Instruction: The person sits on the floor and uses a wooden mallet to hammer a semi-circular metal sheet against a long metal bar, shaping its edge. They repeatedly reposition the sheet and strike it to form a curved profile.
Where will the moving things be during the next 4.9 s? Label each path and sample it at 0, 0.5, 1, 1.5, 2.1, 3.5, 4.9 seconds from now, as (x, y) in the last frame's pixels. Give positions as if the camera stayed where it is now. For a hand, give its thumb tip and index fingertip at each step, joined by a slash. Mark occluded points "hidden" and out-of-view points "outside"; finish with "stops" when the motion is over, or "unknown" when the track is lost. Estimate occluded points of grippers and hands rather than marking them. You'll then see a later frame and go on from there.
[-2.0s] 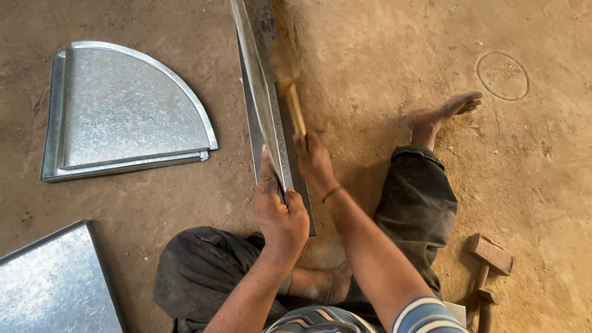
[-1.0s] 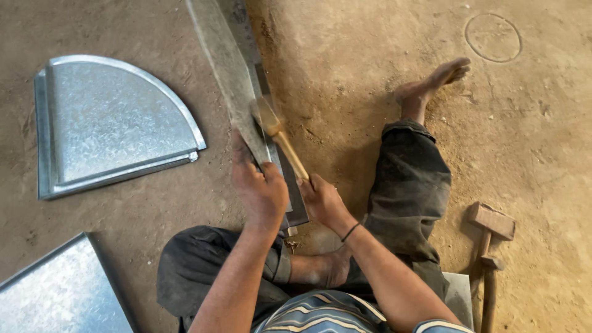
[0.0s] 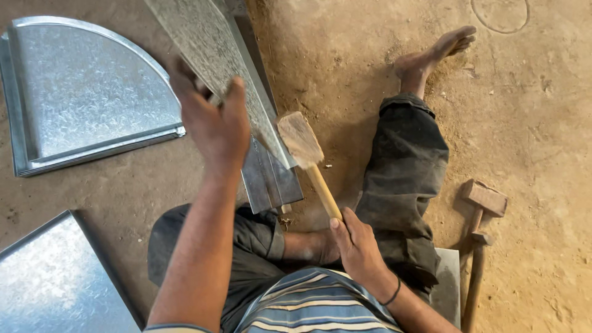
wooden mallet with a light handle: (303, 150) (295, 143) (339, 163) (288, 118) (266, 50) (322, 88) (369, 130)
quarter-circle galvanized metal sheet: (211, 54) (217, 37) (223, 41) (229, 52) (220, 57) (220, 162) (213, 151)
left hand: (229, 94)/(177, 60) (220, 78)/(174, 30) (224, 67)/(185, 19) (238, 108)/(197, 62) (258, 156)/(219, 113) (165, 172)/(147, 175) (158, 161)/(143, 166)
right hand: (334, 217)/(339, 227) (325, 206)/(326, 216) (338, 221)/(338, 228) (317, 184)/(319, 196) (284, 109)/(287, 125) (312, 139)/(319, 143) (341, 190)/(351, 195)

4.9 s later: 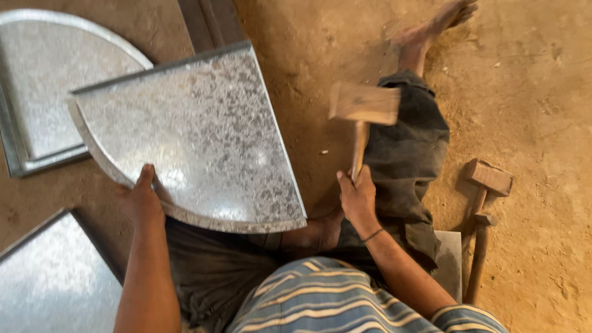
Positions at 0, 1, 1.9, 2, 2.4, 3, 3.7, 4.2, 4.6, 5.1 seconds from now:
wooden mallet with a light handle: (364, 113) (406, 160) (379, 158) (368, 160) (334, 176) (331, 176) (340, 93) (315, 83) (293, 132) (291, 126)
quarter-circle galvanized metal sheet: (204, 143) (188, 133) (197, 142) (193, 137) (193, 142) (198, 145) (234, 182) (240, 181) (81, 242) outside
left hand: (147, 157)/(132, 162) (132, 156)/(121, 161) (127, 183)/(121, 167) (120, 181)/(115, 175) (126, 174)/(113, 202) (127, 169)/(108, 199) (161, 197)/(136, 217) (153, 200)/(138, 220) outside/(91, 330) outside
right hand: (337, 176)/(348, 181) (372, 235)/(382, 236) (372, 226)/(382, 232) (371, 226)/(380, 231) (354, 231)/(363, 229) (352, 233)/(367, 231) (331, 154)/(341, 158) (321, 142)/(329, 145) (305, 175)/(308, 176) (289, 163)/(294, 163)

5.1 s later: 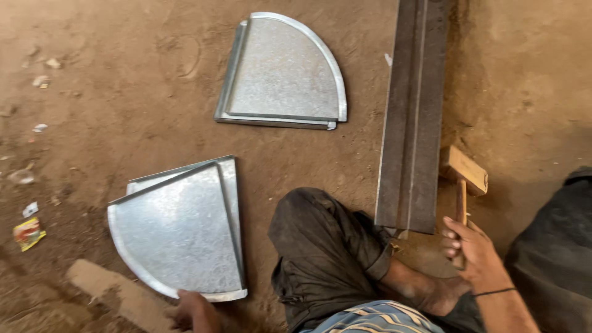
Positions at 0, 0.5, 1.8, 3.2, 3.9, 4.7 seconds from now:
wooden mallet with a light handle: (463, 179) (434, 133) (485, 213) (486, 217) (510, 165) outside
quarter-circle galvanized metal sheet: (183, 233) (210, 202) stops
quarter-circle galvanized metal sheet: (284, 74) (284, 74) (332, 163) (313, 144) (384, 140) (399, 135)
left hand: (164, 281)/(156, 308) (302, 120)/(296, 113) (361, 156)/(354, 138) (260, 186)/(242, 156) (374, 198)/(302, 152) (405, 198)/(345, 168)
right hand: (443, 212)/(447, 214) (400, 190)/(408, 195) (454, 241)/(454, 247) (451, 235)/(450, 243) (470, 233)/(462, 236) (522, 104)/(497, 116)

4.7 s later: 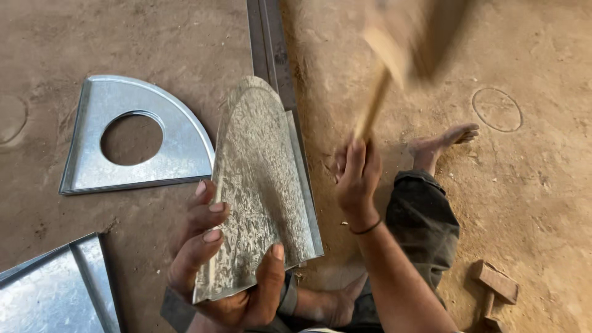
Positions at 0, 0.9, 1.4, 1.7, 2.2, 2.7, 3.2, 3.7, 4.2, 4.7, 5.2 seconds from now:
wooden mallet with a light handle: (407, 46) (323, 175) (356, 176) (318, 221) (352, 212) (335, 228) (349, 172) (318, 146) (316, 71) (283, 104) (315, 134)
quarter-circle galvanized metal sheet: (257, 190) (283, 187) (280, 183) (278, 178) (246, 179) (252, 180) (252, 176) (246, 169) (243, 154) (244, 150) (254, 135)
left hand: (273, 240)/(212, 233) (290, 225)/(244, 214) (284, 219)/(248, 207) (280, 209)/(240, 200) (249, 208)/(200, 204) (261, 214)/(207, 208) (263, 219)/(210, 207) (264, 223)/(207, 208) (270, 226)/(213, 202) (271, 218)/(209, 199) (272, 177)/(231, 154)
right hand: (345, 144)/(334, 153) (355, 225)/(349, 227) (374, 258)/(364, 262) (350, 280)/(346, 287) (351, 289)/(343, 298) (354, 291)/(351, 297) (347, 257)/(341, 265) (326, 207)/(324, 214) (315, 153)/(307, 162) (297, 148)/(295, 159) (318, 215)/(317, 226)

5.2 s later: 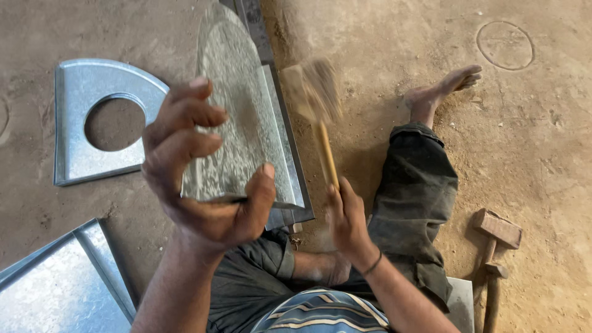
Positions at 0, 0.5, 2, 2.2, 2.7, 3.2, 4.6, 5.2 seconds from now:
wooden mallet with a light handle: (314, 102) (313, 184) (441, 224) (396, 211) (360, 180) (349, 184) (274, 104) (372, 39)
quarter-circle galvanized metal sheet: (236, 116) (249, 106) (232, 187) (238, 192) (228, 194) (176, 171) (219, 111) (223, 114)
left hand: (265, 160)/(211, 142) (267, 143)/(216, 122) (137, 240)/(132, 230) (171, 233)/(152, 224) (170, 194)/(169, 194) (124, 204)/(113, 192) (262, 210)/(228, 178) (253, 196)/(210, 161)
right hand: (326, 187)/(326, 198) (344, 250)/(344, 257) (402, 218)/(398, 219) (368, 199)/(365, 201) (350, 199)/(354, 209) (346, 201)/(346, 207) (303, 143)/(299, 157) (340, 166)/(331, 172)

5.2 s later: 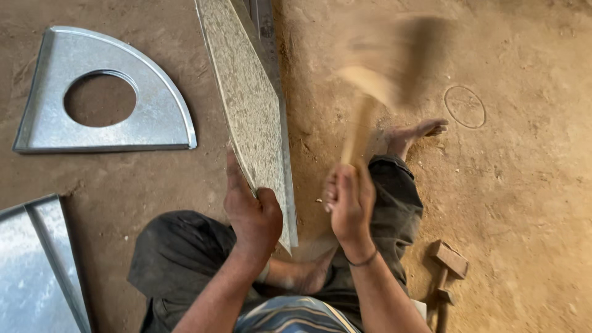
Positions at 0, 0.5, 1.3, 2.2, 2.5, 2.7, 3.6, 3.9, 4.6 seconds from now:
wooden mallet with a light handle: (384, 74) (462, 147) (481, 183) (311, 212) (348, 230) (341, 211) (306, 139) (330, 107) (342, 152)
quarter-circle galvanized metal sheet: (250, 106) (262, 95) (276, 116) (271, 125) (274, 130) (277, 131) (274, 116) (271, 106) (210, 153)
left hand: (259, 188)/(230, 146) (264, 179)/(245, 137) (268, 164)/(250, 125) (266, 162)/(250, 130) (268, 162)/(252, 129) (271, 169)/(257, 133) (277, 198)/(258, 162) (274, 203)/(254, 166) (158, 174)/(132, 158)
right hand: (338, 176)/(328, 182) (350, 201)/(337, 200) (361, 233)/(352, 232) (337, 268)/(331, 276) (341, 277)/(334, 286) (341, 277)/(333, 287) (320, 195)/(315, 207) (312, 167)/(307, 178) (326, 195)/(330, 205)

